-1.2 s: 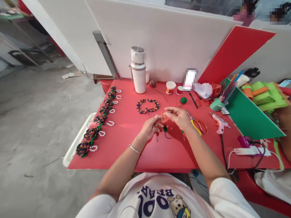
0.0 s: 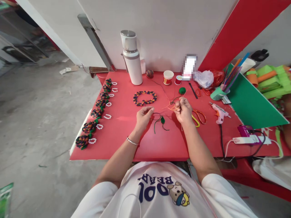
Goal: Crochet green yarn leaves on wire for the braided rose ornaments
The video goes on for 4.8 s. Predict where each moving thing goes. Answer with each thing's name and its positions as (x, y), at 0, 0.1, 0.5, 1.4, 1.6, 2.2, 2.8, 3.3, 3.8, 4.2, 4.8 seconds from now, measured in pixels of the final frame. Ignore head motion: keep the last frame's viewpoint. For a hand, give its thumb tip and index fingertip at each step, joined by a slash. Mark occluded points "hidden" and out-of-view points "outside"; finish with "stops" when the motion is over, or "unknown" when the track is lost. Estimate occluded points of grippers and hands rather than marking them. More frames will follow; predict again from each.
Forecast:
thin orange-red thread: (169, 108) (172, 107) (162, 113) (165, 110) (165, 108) (165, 109) (166, 112) (163, 111) (165, 110) (161, 113) (163, 111)
left hand: (155, 108)/(154, 110) (157, 112)/(155, 113) (159, 118)/(159, 119) (154, 108)/(153, 110) (154, 109)/(154, 109) (159, 111)/(156, 111) (163, 114)/(161, 115) (160, 112)/(157, 115) stops
right hand: (181, 97)/(179, 100) (185, 96)/(182, 99) (161, 116)/(160, 113) (167, 108)/(164, 106) (173, 106)/(167, 103) (175, 106)/(170, 104) (173, 106)/(169, 106) (165, 110)/(165, 112) (172, 106)/(175, 99) (160, 116)/(157, 113) (167, 109)/(166, 112)

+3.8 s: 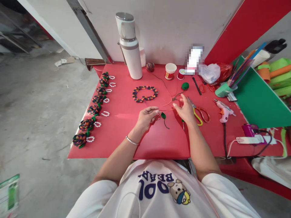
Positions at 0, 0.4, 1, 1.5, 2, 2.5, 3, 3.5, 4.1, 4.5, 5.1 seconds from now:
thin orange-red thread: (166, 108) (162, 111) (164, 108) (160, 112) stops
right hand: (174, 103)/(177, 96) (161, 114)/(157, 111) (168, 106)/(168, 110) (161, 111)/(160, 108) (162, 110)/(161, 112) (160, 111)/(160, 103) (162, 110)/(161, 103) (161, 111)/(161, 102) (162, 111)/(161, 103) stops

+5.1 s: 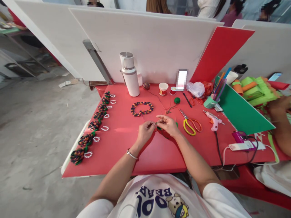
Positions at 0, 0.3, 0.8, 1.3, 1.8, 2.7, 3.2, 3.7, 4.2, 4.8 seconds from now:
right hand: (157, 124)/(156, 117) (157, 123)/(157, 117) (159, 118)/(162, 128) (158, 119)/(160, 125) (157, 121)/(159, 126) (157, 124)/(155, 121) (157, 125)/(155, 120) stops

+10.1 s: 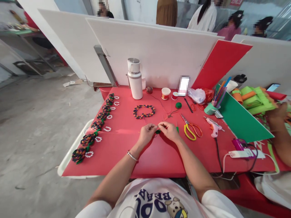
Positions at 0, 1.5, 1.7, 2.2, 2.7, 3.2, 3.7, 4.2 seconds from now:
right hand: (159, 126)/(157, 128) (160, 125)/(158, 122) (158, 126)/(159, 119) (159, 126)/(159, 118) (159, 126)/(159, 119) (158, 127)/(158, 121) (156, 127)/(156, 124) (164, 121)/(163, 119)

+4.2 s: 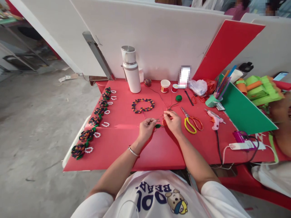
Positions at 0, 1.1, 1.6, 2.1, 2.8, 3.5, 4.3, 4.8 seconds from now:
green crocheted leaf on wire: (158, 126) (157, 127) (156, 127) (156, 127) (153, 132) stops
yellow and red handled scissors: (191, 122) (191, 122) (188, 123) (191, 128) (164, 140) (165, 139) (175, 139) (197, 129)
right hand: (164, 115)/(162, 112) (183, 112)/(182, 112) (190, 124)/(192, 118) (190, 129)/(195, 121) (160, 138)/(165, 128) (160, 138)/(165, 127) (170, 135)/(175, 126) (194, 128)/(196, 125)

